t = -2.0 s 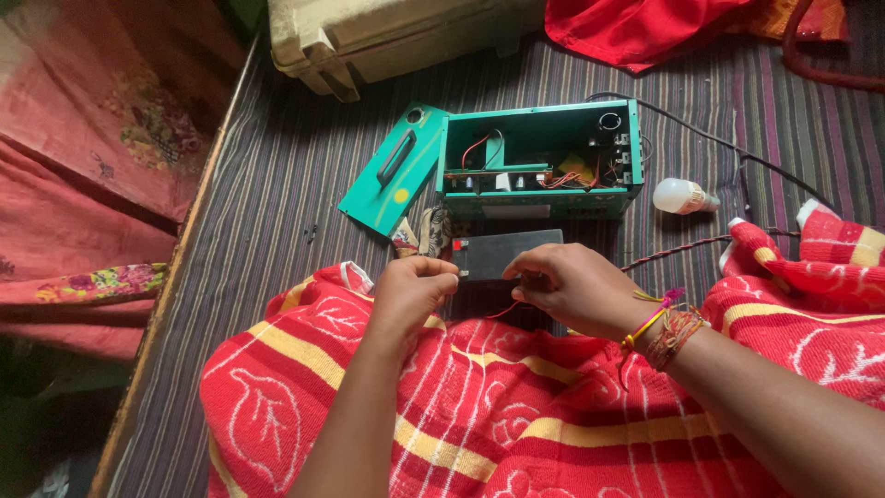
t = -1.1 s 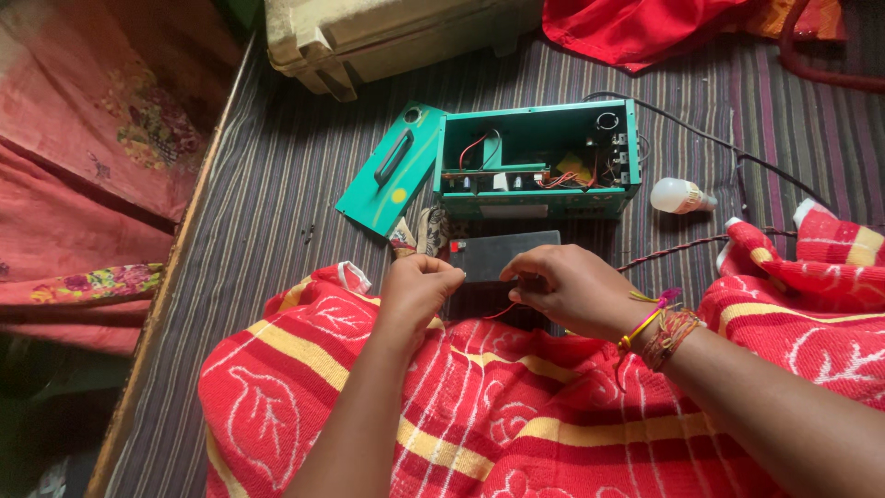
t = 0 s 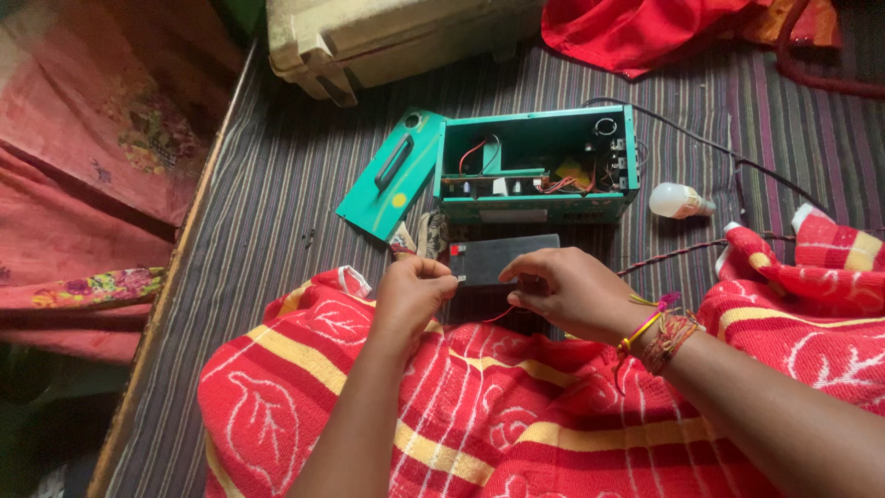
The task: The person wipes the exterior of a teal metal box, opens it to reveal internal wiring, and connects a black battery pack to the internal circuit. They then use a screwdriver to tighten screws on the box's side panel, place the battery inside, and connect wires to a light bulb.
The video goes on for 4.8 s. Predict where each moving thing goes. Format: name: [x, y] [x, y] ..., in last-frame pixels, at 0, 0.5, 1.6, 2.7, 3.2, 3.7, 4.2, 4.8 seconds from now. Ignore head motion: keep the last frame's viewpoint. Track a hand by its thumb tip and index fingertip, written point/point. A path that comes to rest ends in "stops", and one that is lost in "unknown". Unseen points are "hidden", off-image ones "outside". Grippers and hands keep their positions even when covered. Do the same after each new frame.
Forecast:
black battery pack: [502, 263] [502, 263] [494, 255] [495, 256] [493, 253] [493, 258] [491, 260] [483, 276]
twisted red and black wire: [660, 257] [664, 255] [649, 247] [649, 242] [651, 241] [647, 246] stops
left hand: [456, 281]/[452, 272] [522, 289]/[516, 275] [458, 244]/[459, 250] [465, 241]/[460, 245] [454, 242]/[452, 246] [456, 242]/[450, 240] [463, 249]/[456, 246] [466, 246]/[453, 250]
right hand: [510, 299]/[509, 282] [514, 276]/[512, 258] [482, 259]/[484, 236] [484, 261]/[480, 243] [482, 258]/[477, 230] [483, 261]/[472, 246] [483, 262]/[469, 243] [485, 265]/[466, 241]

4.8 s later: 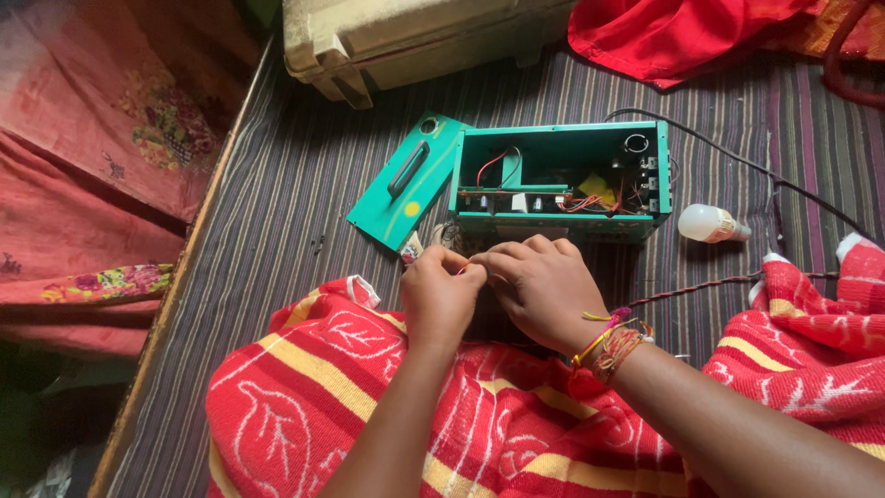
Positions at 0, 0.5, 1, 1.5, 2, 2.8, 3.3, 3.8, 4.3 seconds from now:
teal metal box: [560, 180] [560, 180] [560, 180] [560, 180] [560, 180] [560, 180] [560, 180] [551, 194] [579, 197]
black battery pack: [492, 302] [489, 293] [500, 281] [501, 281] [500, 281] [499, 294] [508, 303] [519, 297] [514, 304]
twisted red and black wire: [675, 292] [676, 294] [676, 292] [675, 291] [675, 295] [628, 305] stops
left hand: [475, 264]/[462, 267] [471, 269]/[466, 266] [474, 267]/[462, 270] [470, 276]/[462, 264] [466, 263]/[464, 262] [498, 338]/[479, 264] [493, 331]/[485, 286] stops
right hand: [495, 286]/[476, 260] [493, 283]/[478, 247] [491, 283]/[487, 247] [491, 283]/[486, 240] [490, 283]/[485, 242] [518, 270]/[508, 222] [576, 211]/[614, 167] [628, 184]/[643, 193] [663, 157]/[665, 167]

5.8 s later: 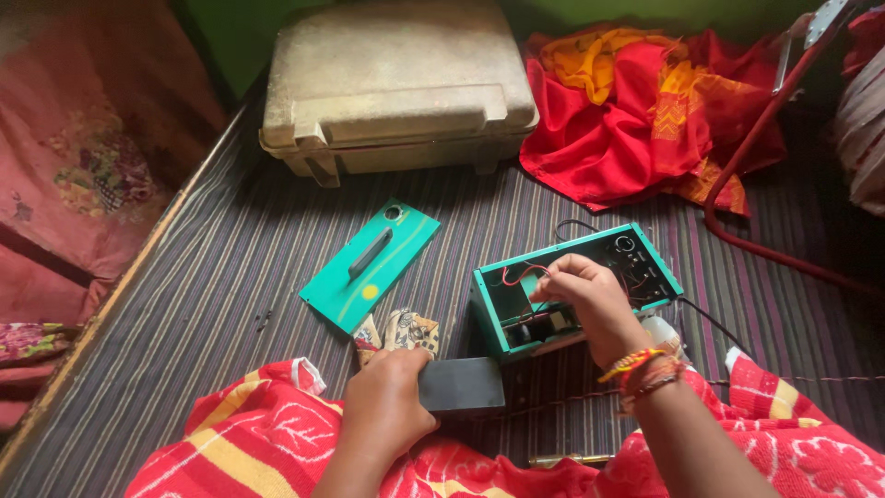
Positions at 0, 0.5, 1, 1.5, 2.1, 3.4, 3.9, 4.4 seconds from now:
teal metal box: [574, 292] [574, 292] [574, 292] [574, 292] [582, 284] [600, 268] [591, 276] [599, 283]
black battery pack: [454, 387] [446, 350] [450, 350] [467, 371] [490, 387] [457, 397] [451, 382] [451, 382]
left hand: [428, 409]/[428, 363] [411, 380]/[405, 351] [408, 368]/[412, 333] [429, 394]/[436, 352] [468, 418]/[462, 354] [445, 410]/[460, 367] [537, 459]/[538, 449] [552, 451]/[549, 426]
right hand: [550, 272]/[545, 277] [567, 264]/[555, 256] [578, 288]/[571, 286] [544, 304]/[562, 257] [495, 341]/[514, 293] [578, 276]/[580, 259] [563, 290]/[575, 280] [614, 297]/[594, 280]

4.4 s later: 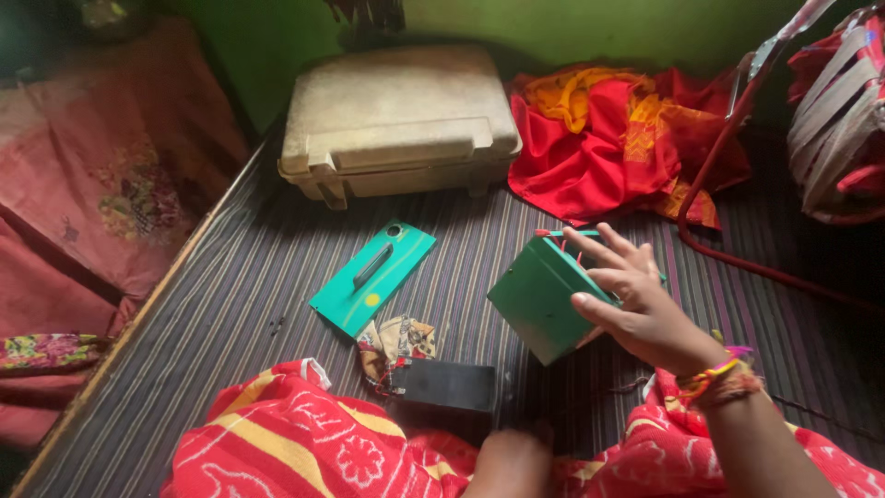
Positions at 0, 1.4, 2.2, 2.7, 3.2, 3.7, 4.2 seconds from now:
teal metal box: [564, 293] [598, 283] stops
yellow screwdriver: hidden [545, 256] [552, 252] [553, 249] [561, 248] [546, 252] [536, 251]
left hand: [543, 464]/[539, 441] [520, 269]/[533, 253] [521, 268]/[541, 253] [518, 266]/[540, 248] [523, 263]/[535, 258] [538, 242]/[512, 256] [531, 253]/[507, 248]
right hand: [578, 304]/[561, 291] [630, 252]/[599, 239] [628, 252]/[598, 238] [626, 252]/[596, 239] [616, 257]/[587, 238] [607, 262]/[581, 243] [605, 262]/[578, 245]

